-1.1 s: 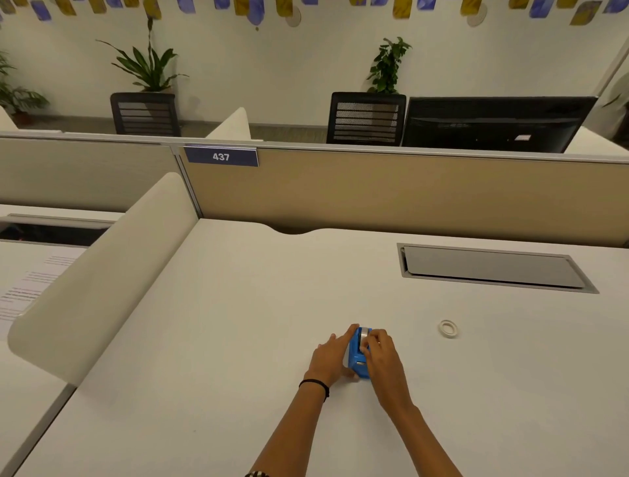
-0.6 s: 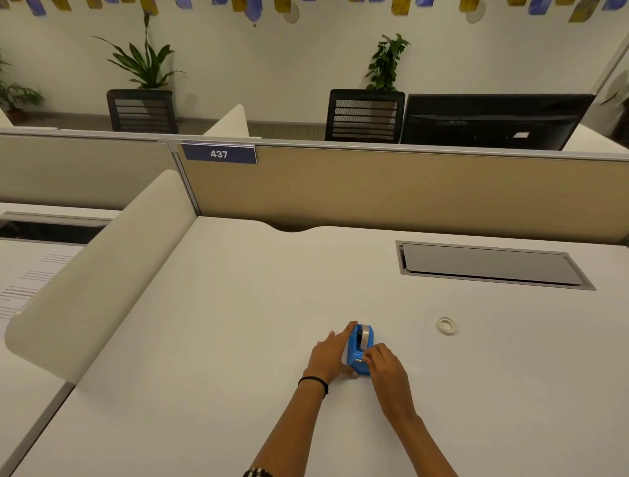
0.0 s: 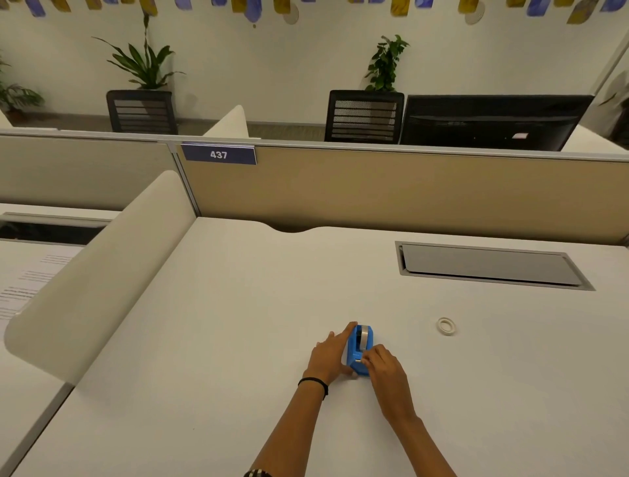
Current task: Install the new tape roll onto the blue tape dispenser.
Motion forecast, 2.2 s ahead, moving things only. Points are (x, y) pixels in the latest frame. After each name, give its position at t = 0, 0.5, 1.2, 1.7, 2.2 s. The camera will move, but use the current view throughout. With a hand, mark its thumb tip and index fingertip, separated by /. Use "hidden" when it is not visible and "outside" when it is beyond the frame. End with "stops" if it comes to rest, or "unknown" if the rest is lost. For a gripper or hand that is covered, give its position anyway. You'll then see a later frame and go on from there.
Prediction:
left hand: (359, 373)/(352, 322) (359, 373)/(351, 322) (361, 372)/(351, 322) (362, 371)/(351, 321) (354, 395)/(345, 337)
right hand: (359, 358)/(363, 358) (364, 355)/(364, 361) (362, 356)/(362, 363) (365, 397)/(365, 374) (374, 391)/(368, 361)

